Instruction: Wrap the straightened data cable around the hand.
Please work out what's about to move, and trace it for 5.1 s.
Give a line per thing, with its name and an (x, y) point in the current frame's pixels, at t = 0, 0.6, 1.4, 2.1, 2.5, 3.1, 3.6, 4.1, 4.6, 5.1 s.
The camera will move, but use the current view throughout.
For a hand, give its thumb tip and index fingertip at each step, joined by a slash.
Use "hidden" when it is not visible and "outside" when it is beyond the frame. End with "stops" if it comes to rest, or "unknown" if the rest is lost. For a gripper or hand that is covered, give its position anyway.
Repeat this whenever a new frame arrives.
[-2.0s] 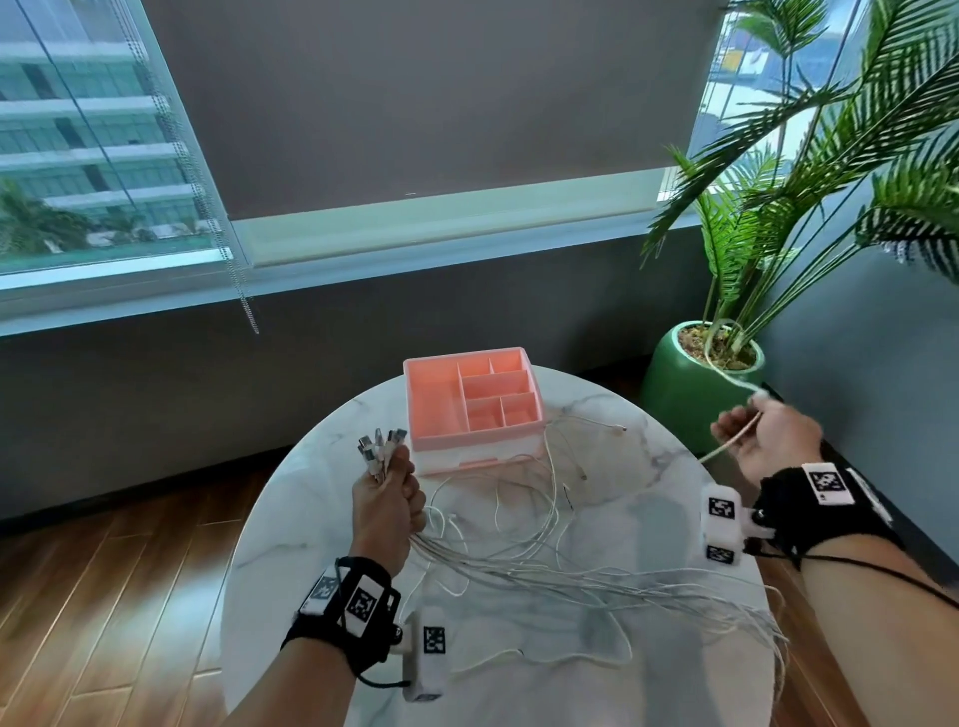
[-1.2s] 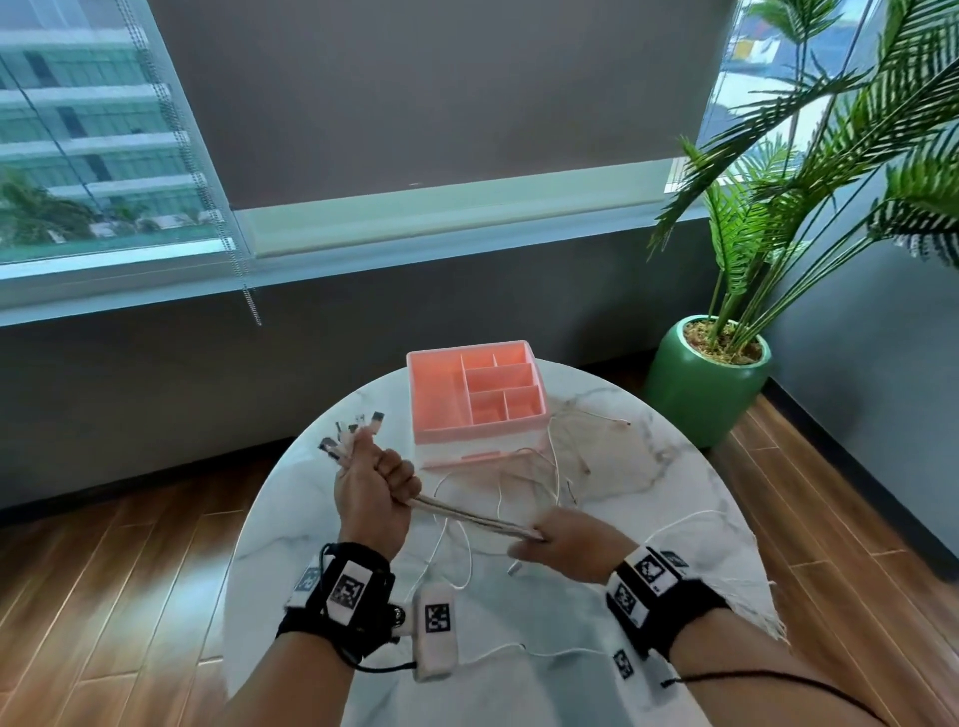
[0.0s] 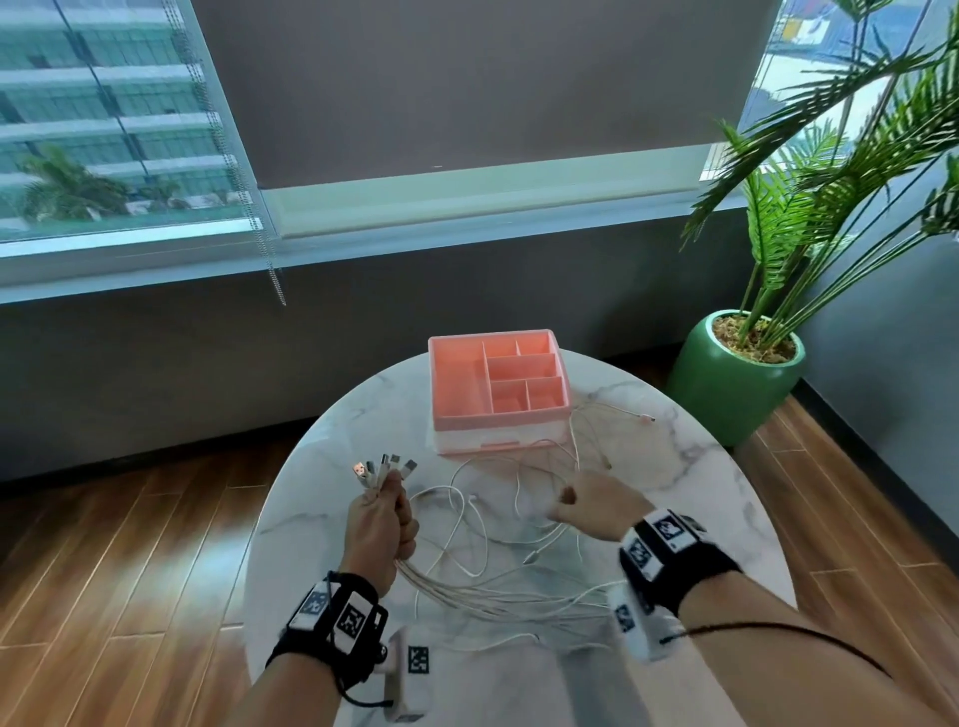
bundle of white data cables: (487, 600) (447, 577) (480, 550) (480, 553) (469, 544) (514, 595) (524, 590) (505, 588) (512, 611) (492, 610)
left hand: (393, 472)/(392, 502) (411, 457)/(409, 487) (357, 433)/(367, 458) (454, 434)/(451, 439) (441, 426)/(443, 436) (433, 454)/(428, 468) (432, 453)/(426, 462) (498, 455)/(496, 471) (497, 498)/(493, 501) (479, 497)/(482, 498)
right hand: (545, 521)/(578, 526) (481, 453)/(468, 448) (567, 509)/(566, 518) (508, 524)/(472, 515) (471, 526)/(468, 523) (588, 276)/(581, 262) (680, 259)/(690, 287) (528, 487)/(509, 489) (605, 435)/(588, 437) (563, 459)/(574, 468)

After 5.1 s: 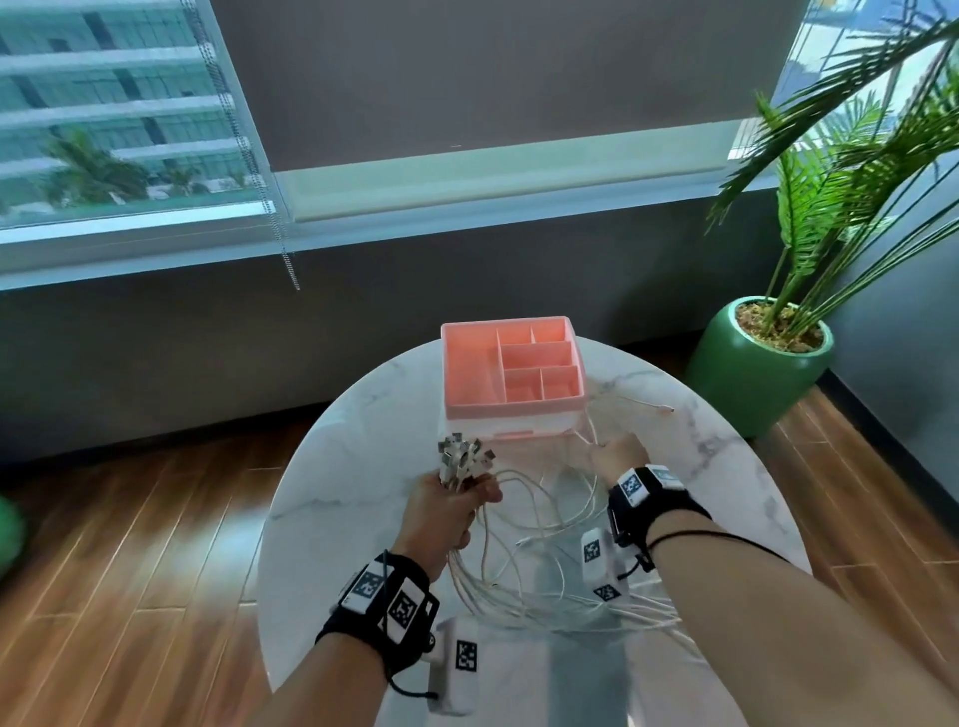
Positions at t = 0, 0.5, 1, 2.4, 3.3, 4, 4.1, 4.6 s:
bundle of white data cables: (502, 604) (559, 596) (553, 598) (560, 582) (563, 517) (535, 582) (523, 584) (509, 567)
left hand: (490, 490)/(493, 491) (495, 471)/(501, 468) (487, 469)/(489, 472) (474, 430)/(483, 445) (409, 415)/(415, 452) (437, 443)/(428, 476) (442, 448)/(433, 483) (469, 442)/(467, 461)
right hand: (577, 451)/(587, 460) (622, 315)/(614, 327) (627, 268)/(598, 301) (730, 421)/(758, 426) (713, 569)/(738, 578) (635, 510)/(657, 516) (633, 519)/(635, 515) (548, 460)/(551, 429)

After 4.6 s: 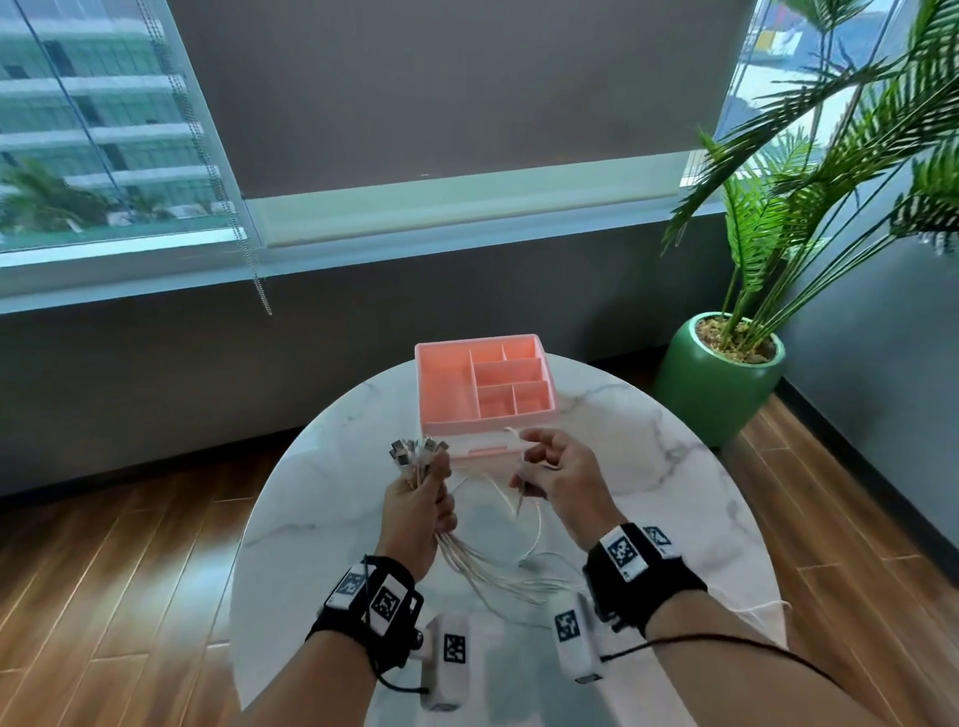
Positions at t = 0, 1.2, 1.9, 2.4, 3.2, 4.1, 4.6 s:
bundle of white data cables: (487, 577) (522, 573) (529, 553) (546, 557) (470, 523) (470, 513) (521, 495)
left hand: (445, 456)/(443, 475) (367, 455)/(375, 470) (354, 420)/(364, 434) (410, 416)/(420, 434) (427, 441)/(430, 457) (439, 437)/(431, 452) (470, 440)/(480, 452)
right hand: (521, 470)/(523, 441) (680, 453)/(703, 479) (814, 566)/(847, 595) (699, 562)/(674, 546) (475, 542)/(501, 550) (469, 535)/(500, 548) (526, 515)/(558, 527)

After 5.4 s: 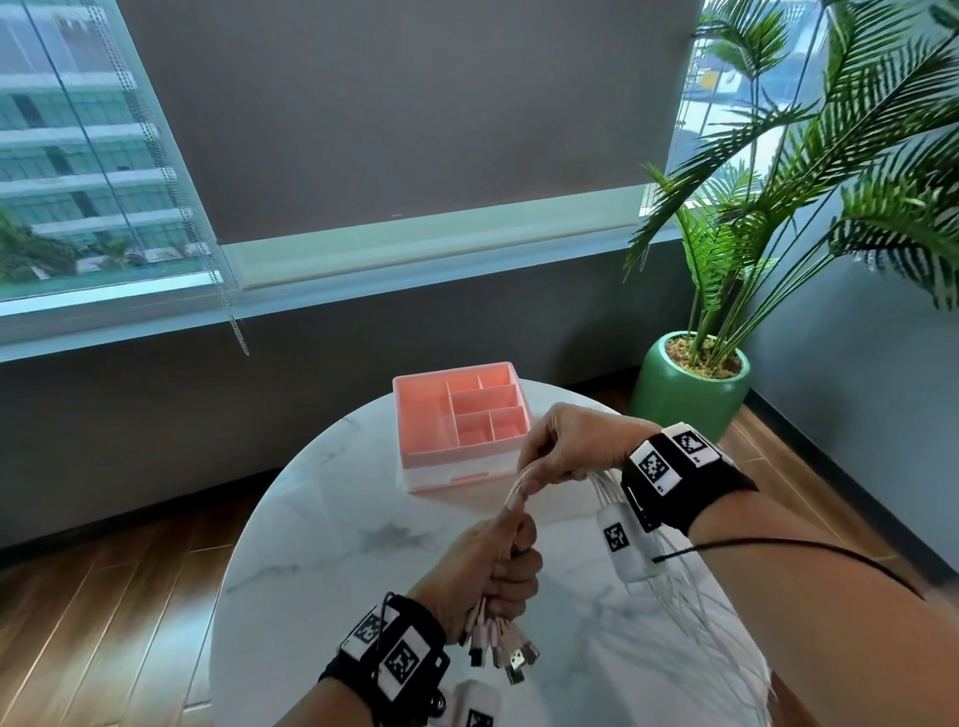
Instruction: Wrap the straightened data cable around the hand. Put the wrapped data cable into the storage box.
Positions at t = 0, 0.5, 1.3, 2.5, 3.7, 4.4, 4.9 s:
bundle of white data cables: (517, 502) (504, 469) (464, 497) (488, 514) (547, 509) (508, 490) (489, 450)
left hand: (522, 494)/(511, 547) (481, 453)/(467, 503) (371, 372)/(393, 405) (501, 437)/(485, 470) (548, 455)/(537, 493) (480, 429)/(477, 473) (437, 385)/(445, 425)
right hand: (518, 490)/(523, 486) (514, 486)/(545, 499) (482, 552)/(493, 573) (518, 573)/(551, 569) (532, 433)/(547, 475) (550, 502)/(560, 518) (489, 516)/(504, 543)

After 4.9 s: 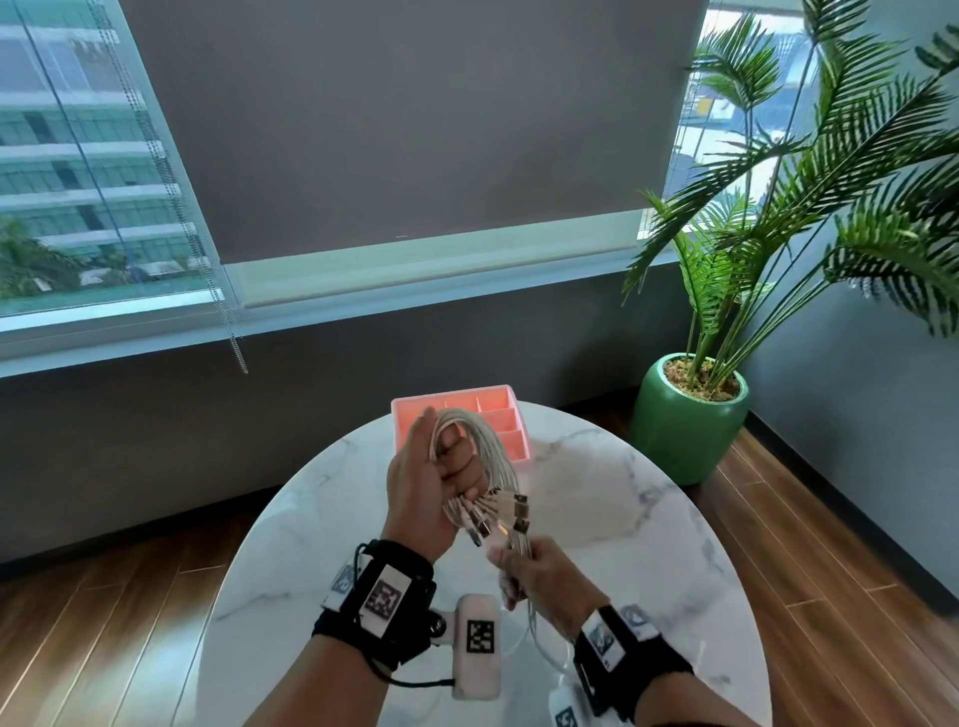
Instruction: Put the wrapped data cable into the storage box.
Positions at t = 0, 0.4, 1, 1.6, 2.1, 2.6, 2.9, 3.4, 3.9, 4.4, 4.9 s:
bundle of white data cables: (487, 480) (462, 517) (495, 542) (526, 556) (534, 546) (528, 530) (528, 517) (505, 509) (494, 506) (489, 502) (467, 491)
left hand: (436, 413)/(443, 455) (404, 431)/(433, 470) (517, 523)/(515, 537) (544, 553)/(538, 559) (539, 501)/(534, 523) (523, 476)/(507, 501) (513, 460)/(506, 486) (479, 436)/(483, 482) (456, 428)/(463, 473) (475, 434)/(469, 467) (435, 432)/(437, 466)
right hand: (487, 546)/(502, 574) (468, 632)/(484, 651) (530, 604)/(522, 599) (543, 524)/(536, 496) (524, 484)/(507, 501) (536, 479)/(521, 492) (532, 454)/(516, 471) (525, 432)/(514, 468) (523, 484)/(519, 513) (490, 581)/(485, 574) (482, 584)/(483, 584)

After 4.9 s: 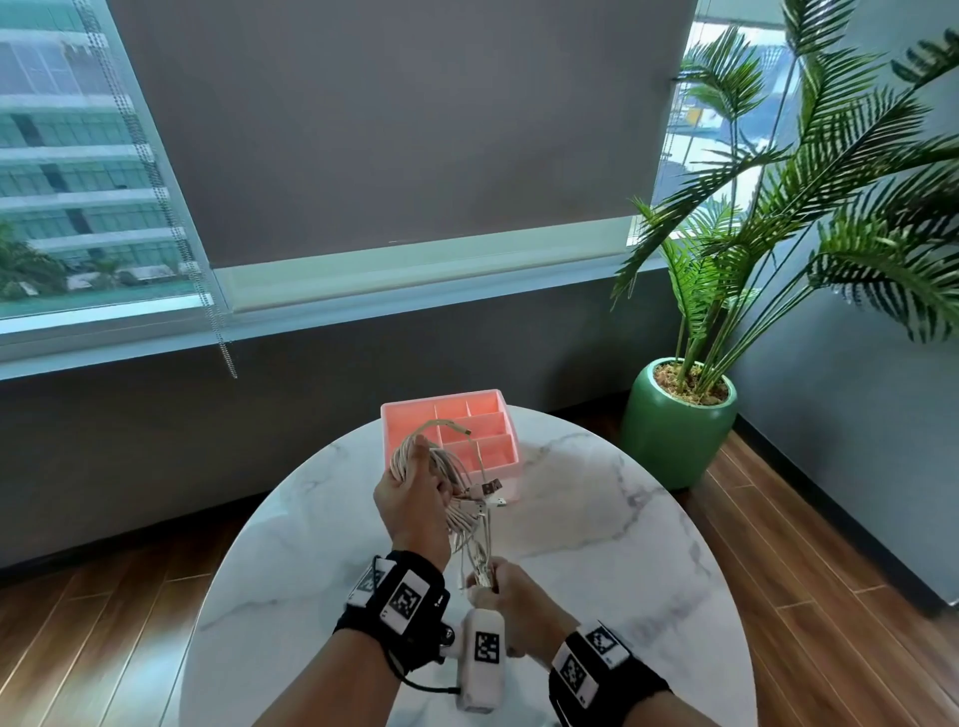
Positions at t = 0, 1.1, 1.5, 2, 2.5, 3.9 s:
bundle of white data cables: (454, 495) (463, 509) (488, 507) (481, 494) (467, 504) (465, 612)
left hand: (422, 436)/(424, 470) (455, 456)/(448, 482) (474, 436)/(465, 472) (453, 431)/(445, 464) (450, 436)/(450, 478) (526, 581)/(531, 576)
right hand: (469, 588)/(471, 589) (495, 469)/(483, 409) (481, 442)/(467, 444) (488, 494)/(484, 519) (461, 578)/(460, 577) (489, 563)/(494, 568)

